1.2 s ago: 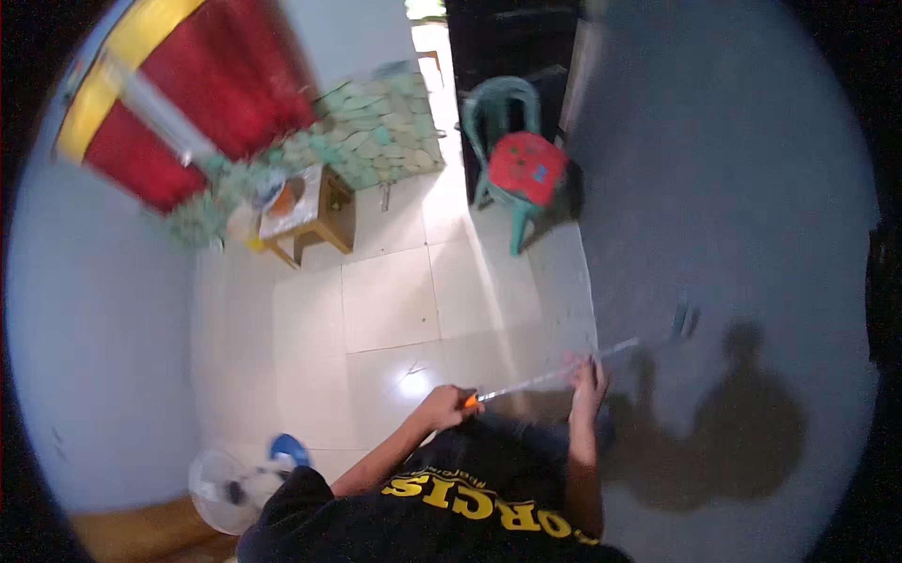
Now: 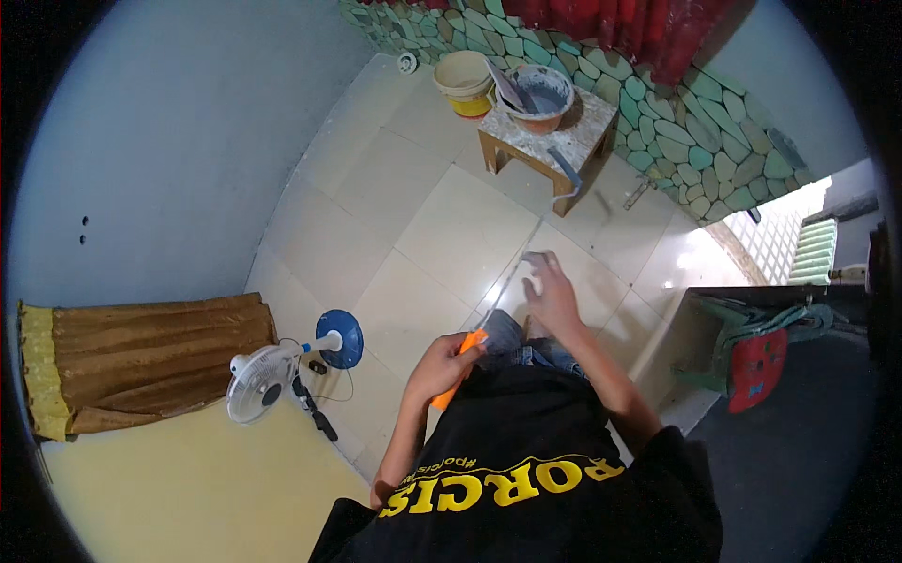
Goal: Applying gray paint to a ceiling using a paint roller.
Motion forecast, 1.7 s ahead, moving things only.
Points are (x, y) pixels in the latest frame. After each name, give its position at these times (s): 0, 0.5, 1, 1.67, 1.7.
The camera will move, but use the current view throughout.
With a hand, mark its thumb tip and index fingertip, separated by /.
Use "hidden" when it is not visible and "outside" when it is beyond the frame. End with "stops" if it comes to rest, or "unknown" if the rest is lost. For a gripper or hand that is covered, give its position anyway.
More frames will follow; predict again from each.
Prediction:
paint roller with orange handle: (507, 281) (476, 132) (490, 100) (507, 82) (507, 80)
left hand: (484, 348)/(475, 362) (439, 162)/(449, 178) (456, 79)/(467, 67) (493, 66)/(502, 62) (493, 65)/(503, 61)
right hand: (525, 284)/(524, 266) (458, 161)/(461, 151) (485, 101)/(486, 94) (493, 104)/(501, 98) (492, 102)/(500, 97)

